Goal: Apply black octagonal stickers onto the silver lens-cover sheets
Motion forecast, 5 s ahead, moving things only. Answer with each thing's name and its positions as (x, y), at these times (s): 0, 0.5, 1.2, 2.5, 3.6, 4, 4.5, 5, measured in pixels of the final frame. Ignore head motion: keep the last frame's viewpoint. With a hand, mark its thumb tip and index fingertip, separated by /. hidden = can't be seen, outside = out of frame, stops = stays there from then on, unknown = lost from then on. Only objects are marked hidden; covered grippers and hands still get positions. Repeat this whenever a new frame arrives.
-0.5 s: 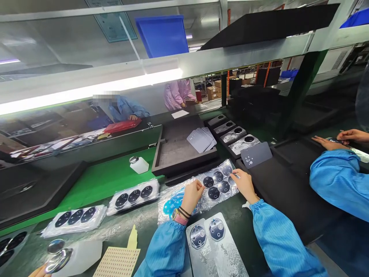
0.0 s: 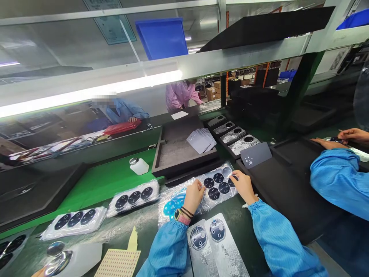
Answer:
left hand: (206, 185)/(203, 186) (213, 191)/(214, 179) (234, 188)/(232, 191) (228, 189)/(230, 191) (229, 189)/(228, 190) (229, 187)/(228, 191) (228, 185)/(226, 190) (231, 189)/(229, 190)
right hand: (229, 175)/(228, 175) (232, 174)/(230, 173) (234, 175)/(231, 178) (228, 188)/(227, 189) (231, 185)/(225, 190) (231, 185)/(226, 191) (232, 186)/(227, 191) (231, 185)/(227, 184)

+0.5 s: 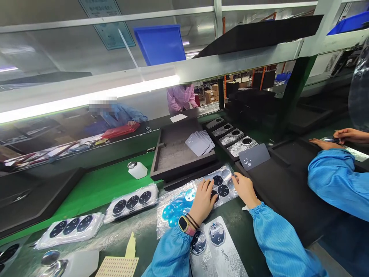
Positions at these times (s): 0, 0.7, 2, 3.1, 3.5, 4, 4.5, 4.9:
clear sheet of black octagonal stickers: (222, 185) (217, 180) stops
left hand: (212, 194)/(213, 182) (233, 190)/(231, 194) (227, 191)/(229, 194) (228, 191)/(227, 193) (229, 190)/(227, 194) (227, 188)/(225, 193) (230, 192)/(228, 193) (229, 188)/(227, 193)
right hand: (231, 177)/(229, 175) (233, 177)/(230, 181) (227, 191)/(226, 192) (230, 187)/(224, 193) (230, 188)/(225, 193) (231, 188)/(226, 193) (230, 187)/(226, 187) (230, 186)/(228, 188)

